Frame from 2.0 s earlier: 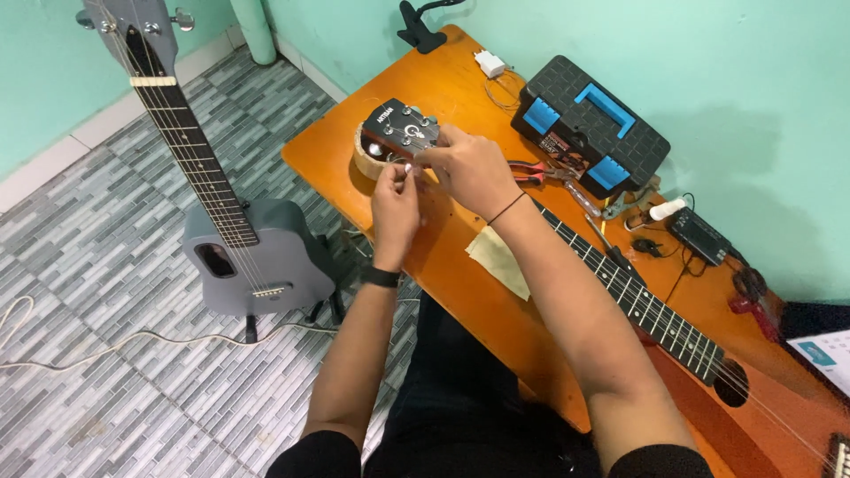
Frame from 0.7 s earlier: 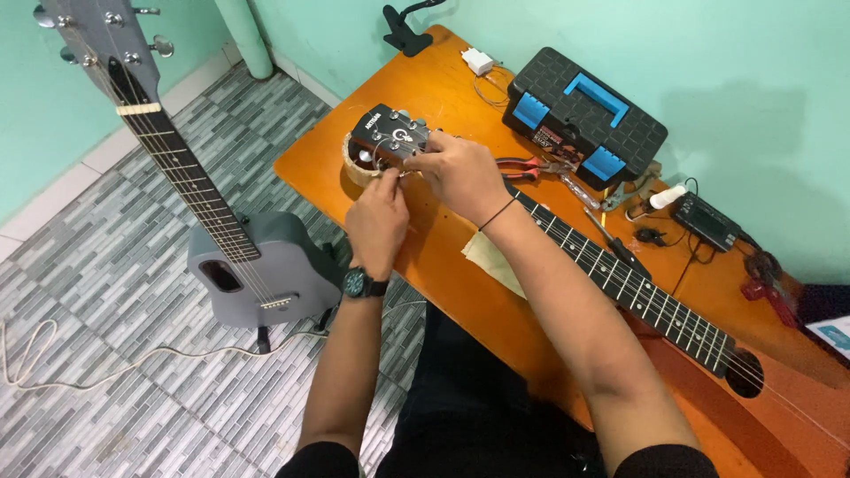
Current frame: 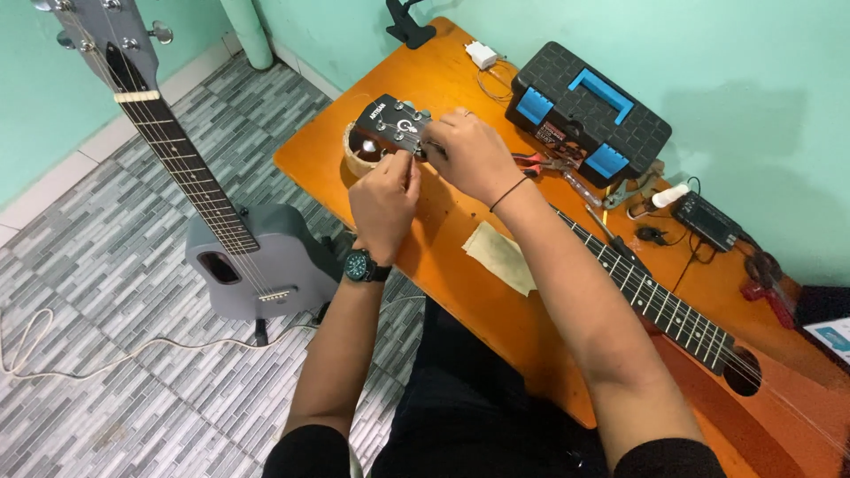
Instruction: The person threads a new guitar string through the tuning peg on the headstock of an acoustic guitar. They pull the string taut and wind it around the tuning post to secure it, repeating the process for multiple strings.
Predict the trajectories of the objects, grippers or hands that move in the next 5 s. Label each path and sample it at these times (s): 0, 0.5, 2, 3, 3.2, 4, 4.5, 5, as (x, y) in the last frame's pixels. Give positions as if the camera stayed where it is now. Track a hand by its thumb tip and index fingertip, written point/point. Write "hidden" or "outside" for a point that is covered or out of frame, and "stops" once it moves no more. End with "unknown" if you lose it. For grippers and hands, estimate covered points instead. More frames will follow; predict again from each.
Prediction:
thin metal guitar string: (416, 151) (418, 146) (415, 152) (424, 145) (424, 144) (429, 143) stops
left hand: (412, 164)/(410, 170) (411, 150)/(412, 156) (406, 163)/(405, 171) (397, 154)/(389, 153) (392, 151)/(383, 151) (400, 149)/(391, 147) (412, 139)/(407, 138) (406, 178)/(361, 155)
right hand: (433, 149)/(433, 148) (430, 149)/(436, 146) (424, 151)/(433, 147) (454, 111)/(456, 122) (457, 103)/(460, 119) (446, 132)/(474, 133) (483, 100)/(499, 118) (485, 177)/(521, 145)

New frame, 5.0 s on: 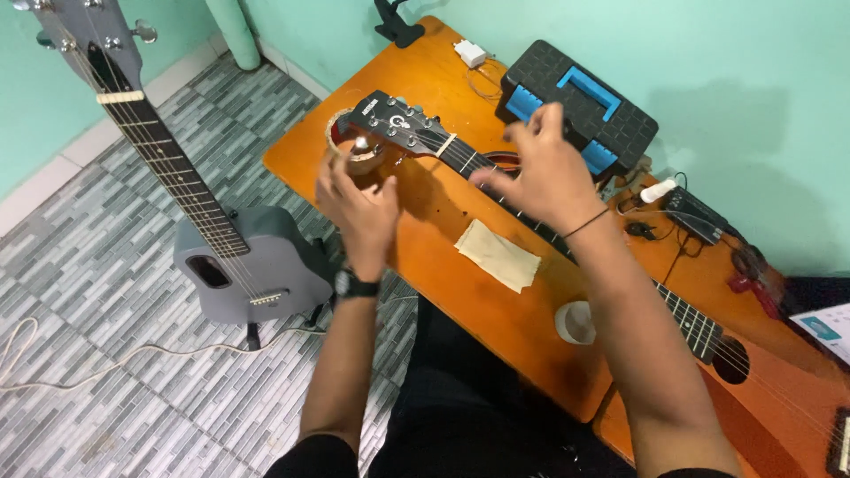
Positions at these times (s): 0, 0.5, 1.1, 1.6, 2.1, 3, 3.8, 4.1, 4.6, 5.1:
brown acoustic guitar: (664, 304) (663, 308) (655, 302) (655, 302) (655, 302) (683, 324) (667, 322) (662, 318) (670, 317) (668, 322)
left hand: (394, 178)/(348, 156) (368, 169)/(329, 122) (371, 168)/(350, 137) (376, 161)/(365, 151) (380, 158)/(371, 150) (379, 153)/(376, 156) (345, 155)/(359, 180) (351, 152)/(361, 170) (363, 157)/(372, 165) (353, 146)/(367, 164)
right hand: (472, 175)/(508, 143) (477, 207)/(503, 181) (543, 154)/(533, 133) (535, 150)/(519, 130) (478, 184)/(485, 166) (551, 212)/(538, 198) (527, 220)/(516, 203) (523, 214)/(512, 197) (492, 185)/(504, 188) (473, 178)/(476, 174)

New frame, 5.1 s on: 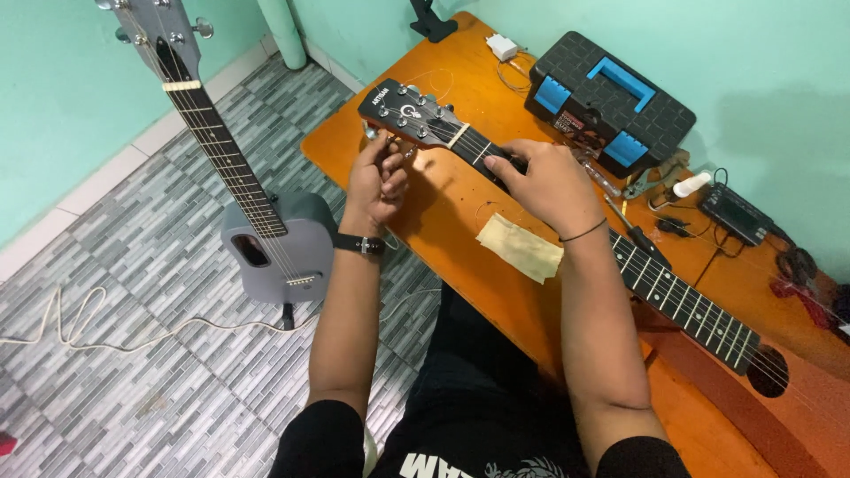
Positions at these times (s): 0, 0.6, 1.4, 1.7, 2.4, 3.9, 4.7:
brown acoustic guitar: (691, 312) (695, 311) (700, 314) (700, 314) (704, 316) (711, 320) (717, 317)
left hand: (382, 130)/(394, 148) (390, 137)/(398, 149) (394, 132)/(404, 157) (392, 139)/(402, 156) (393, 134)/(409, 157) (385, 129)/(381, 148) (389, 124)/(390, 152)
right hand: (492, 158)/(496, 156) (503, 156)/(502, 152) (515, 160)/(507, 151) (513, 161)/(506, 151) (513, 164)/(509, 150) (522, 168)/(512, 153) (534, 163)/(520, 148)

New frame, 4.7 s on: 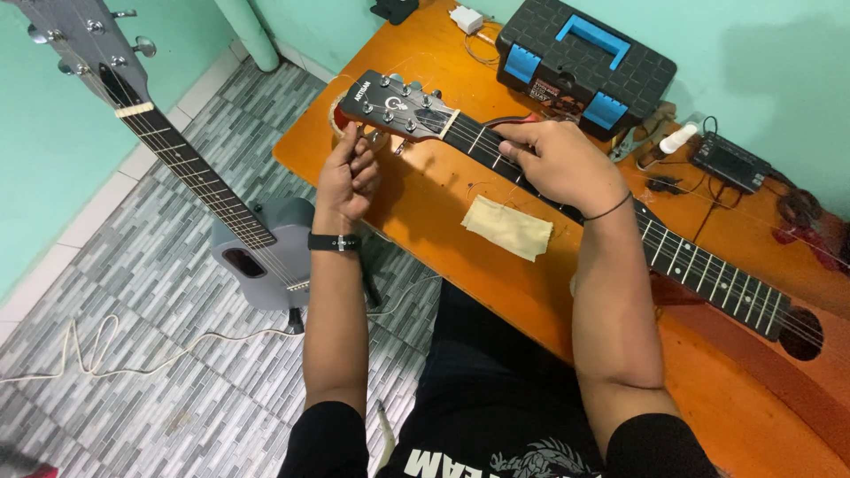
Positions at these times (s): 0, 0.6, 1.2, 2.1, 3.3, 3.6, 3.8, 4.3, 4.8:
brown acoustic guitar: (715, 279) (716, 280) (721, 281) (723, 281) (732, 280) (728, 282) (731, 282) (734, 284) (738, 288)
left hand: (354, 121)/(359, 149) (360, 124)/(363, 138) (343, 120)/(361, 145) (360, 132)/(362, 141) (366, 133)/(366, 143) (359, 127)/(364, 147) (360, 127)/(364, 144) (341, 126)/(362, 148) (349, 121)/(369, 147)
right hand: (504, 143)/(489, 128) (505, 142)/(494, 124) (501, 145)/(487, 131) (506, 141)/(491, 131) (501, 142)/(494, 132) (493, 165)/(499, 135) stops

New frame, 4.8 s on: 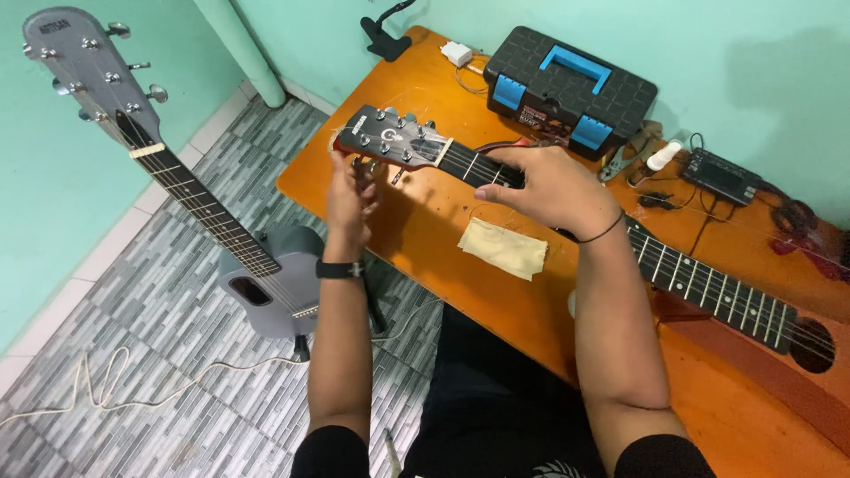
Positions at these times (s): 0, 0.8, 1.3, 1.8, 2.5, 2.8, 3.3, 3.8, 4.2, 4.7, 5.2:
left hand: (345, 153)/(364, 175) (353, 155)/(361, 165) (347, 145)/(362, 164) (345, 152)/(358, 174) (351, 149)/(363, 171) (357, 156)/(358, 166) (352, 157)/(367, 175) (371, 154)/(376, 179) (363, 152)/(387, 183) (359, 155)/(377, 183) (368, 165)/(377, 190)

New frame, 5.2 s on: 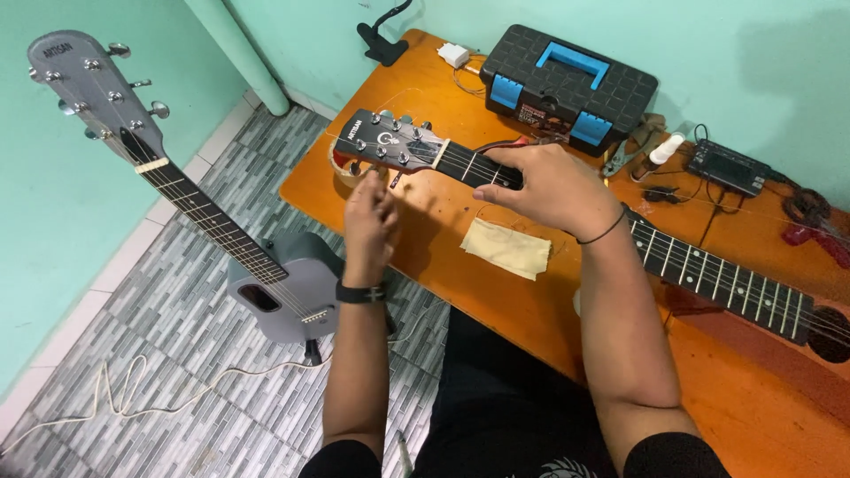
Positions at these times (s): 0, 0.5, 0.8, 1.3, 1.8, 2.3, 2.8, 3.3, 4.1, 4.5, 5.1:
left hand: (369, 171)/(378, 196) (376, 174)/(379, 183) (370, 167)/(386, 186) (382, 174)/(384, 196) (379, 169)/(385, 187) (370, 160)/(383, 180) (361, 166)/(379, 190) (353, 171)/(379, 188) (373, 171)/(385, 187) (373, 171)/(381, 182) (360, 172)/(388, 194)

